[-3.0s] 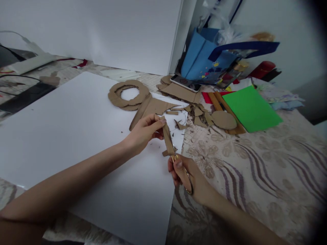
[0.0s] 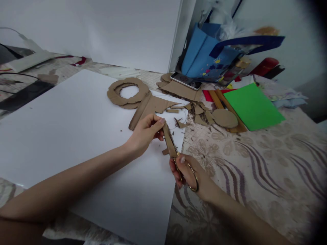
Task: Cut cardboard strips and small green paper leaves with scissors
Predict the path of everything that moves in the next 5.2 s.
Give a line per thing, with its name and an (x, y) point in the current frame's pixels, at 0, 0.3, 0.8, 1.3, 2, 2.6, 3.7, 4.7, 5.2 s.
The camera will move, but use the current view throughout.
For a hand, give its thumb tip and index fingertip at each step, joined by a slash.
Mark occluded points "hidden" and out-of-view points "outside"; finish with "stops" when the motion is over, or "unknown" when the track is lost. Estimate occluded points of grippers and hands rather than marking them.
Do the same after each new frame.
gold-handled scissors: (177, 157) (176, 158) (173, 159) (175, 155) (182, 149) (181, 148) (204, 137) (204, 132) (190, 139)
long narrow cardboard strip: (169, 140) (169, 140) (168, 140) (168, 138) (175, 136) (176, 136) (191, 135) (179, 142) (165, 125)
left hand: (166, 121)/(163, 125) (164, 121)/(163, 125) (164, 120)/(163, 125) (163, 121)/(162, 125) (178, 133)/(171, 139) (179, 135)/(171, 140) (192, 131)/(185, 135) (175, 139)/(174, 134) (170, 128)/(172, 129)
right hand: (176, 155)/(173, 173) (176, 155)/(171, 173) (174, 154)/(168, 174) (173, 154)/(170, 171) (179, 146)/(170, 159) (180, 144)/(171, 160) (210, 130)/(197, 150) (187, 141)/(187, 143) (187, 144)/(180, 150)

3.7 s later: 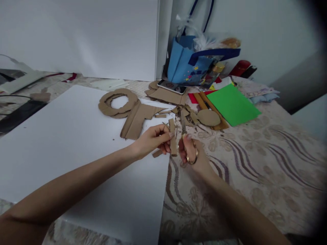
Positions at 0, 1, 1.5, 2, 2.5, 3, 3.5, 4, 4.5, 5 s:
gold-handled scissors: (185, 138) (185, 134) (173, 141) (169, 151) (169, 150) (169, 148) (169, 150) (185, 134) (174, 147) (189, 132)
long narrow cardboard strip: (173, 137) (165, 145) (151, 131) (149, 129) (148, 127) (147, 127) (148, 127) (148, 127) (156, 135) (163, 138)
left hand: (173, 134)/(168, 138) (161, 143)/(160, 138) (156, 134)/(158, 134) (152, 128)/(147, 133) (152, 128)/(148, 132) (152, 128)/(147, 132) (151, 128)/(148, 132) (152, 129)/(147, 133) (158, 138)/(154, 140) (161, 145)/(158, 146)
right hand: (187, 132)/(181, 150) (171, 143)/(172, 145) (170, 146)/(167, 152) (163, 159)/(170, 164) (163, 162)/(171, 163) (165, 161)/(174, 161) (170, 159)/(172, 161) (179, 139)/(181, 150) (173, 150)/(172, 160) (176, 139)/(178, 141)

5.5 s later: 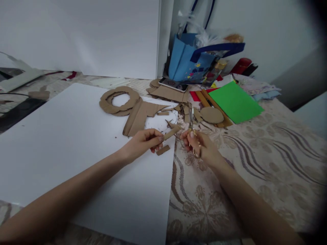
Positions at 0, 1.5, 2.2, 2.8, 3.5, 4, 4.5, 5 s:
gold-handled scissors: (192, 128) (173, 146) (186, 133) (197, 130) (205, 125) (206, 125) (199, 126) (203, 126)
long narrow cardboard strip: (171, 133) (159, 139) (162, 146) hidden hidden hidden hidden hidden
short cardboard strip: (163, 150) (163, 150) (164, 150) (167, 149) (162, 134) hidden hidden hidden
left hand: (165, 138)/(163, 143) (163, 139)/(161, 141) (165, 156)/(165, 143) (163, 152)/(163, 148) (157, 136)/(162, 134) (166, 111)/(170, 107) (146, 116)/(145, 113) (155, 110)/(158, 106)
right hand: (186, 134)/(184, 142) (172, 150)/(180, 162) (185, 133)/(188, 147) (195, 126)/(193, 139) (201, 122)/(195, 132) (203, 119)/(196, 126) (196, 123)/(191, 132) (198, 122)/(192, 132)

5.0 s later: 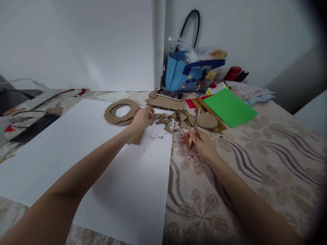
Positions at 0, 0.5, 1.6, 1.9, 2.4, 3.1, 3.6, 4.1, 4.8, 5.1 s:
gold-handled scissors: (194, 131) (197, 130) (195, 131) (196, 132) (194, 133) (187, 135) (172, 146) stops
large notched cardboard sheet: (140, 129) (140, 129) (140, 129) (140, 129) (139, 125) (145, 108) (153, 104) (156, 106) (153, 108) (153, 108)
left hand: (152, 119)/(155, 115) (152, 118)/(148, 115) (163, 122)/(163, 120) (159, 115)/(159, 111) (138, 134)/(130, 124) (145, 119)/(144, 122) (155, 119)/(152, 118) (158, 122)/(155, 120) (163, 128)/(162, 127) (162, 128)/(161, 128)
right hand: (189, 129)/(186, 137) (191, 128)/(188, 134) (190, 132)/(188, 135) (191, 132)/(188, 136) (189, 133)/(186, 138) (183, 138)/(179, 145) (172, 150)/(168, 157) (171, 147)/(167, 155) (171, 148)/(170, 159) (170, 148)/(173, 162)

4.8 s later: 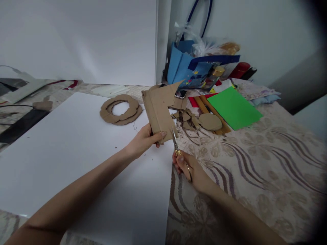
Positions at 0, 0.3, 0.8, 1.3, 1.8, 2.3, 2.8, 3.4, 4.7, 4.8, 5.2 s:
gold-handled scissors: (177, 150) (176, 150) (174, 149) (173, 149) (173, 149) (174, 146) (170, 150) stops
large notched cardboard sheet: (158, 111) (158, 111) (159, 115) (159, 115) (159, 116) (160, 118) (155, 119) (156, 122) (152, 122) (153, 123) (150, 120)
left hand: (168, 134)/(166, 132) (167, 133)/(165, 133) (165, 130)/(163, 137) (163, 127)/(162, 135) (163, 127)/(162, 137) (166, 129)/(163, 140) (155, 118)/(157, 124) (157, 121)/(158, 126) (154, 119)/(154, 119) (155, 120)/(156, 119) (154, 117)/(156, 116)
right hand: (176, 155)/(174, 165) (174, 154)/(176, 168) (176, 152)/(172, 166) (172, 151)/(174, 167) (173, 149)/(168, 166) (174, 147)/(172, 163) (166, 151)/(170, 166) (170, 151)/(169, 168) (172, 152)/(168, 170) (172, 151)/(168, 169) (170, 154)/(166, 163)

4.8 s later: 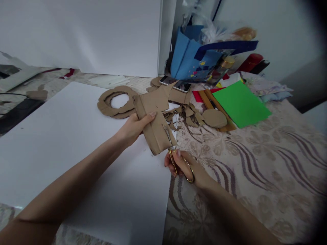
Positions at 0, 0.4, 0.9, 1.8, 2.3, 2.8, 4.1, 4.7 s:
gold-handled scissors: (171, 148) (173, 147) (175, 150) (172, 154) (171, 154) (170, 156) (168, 153) (169, 153)
large notched cardboard sheet: (154, 117) (151, 114) (156, 121) (157, 122) (157, 121) (156, 121) (144, 111) (143, 110)
left hand: (156, 114)/(157, 113) (155, 111)/(157, 110) (159, 117)/(160, 116) (160, 118)/(161, 118) (155, 114)/(157, 115) (156, 114)/(157, 113) (146, 107)/(146, 106) (146, 107)/(146, 107)
right hand: (173, 149)/(168, 167) (171, 152)/(166, 161) (173, 152)/(167, 162) (170, 154)/(172, 170) (169, 154)/(168, 168) (170, 155)/(163, 168) (169, 158)/(164, 167) (168, 157)/(165, 165)

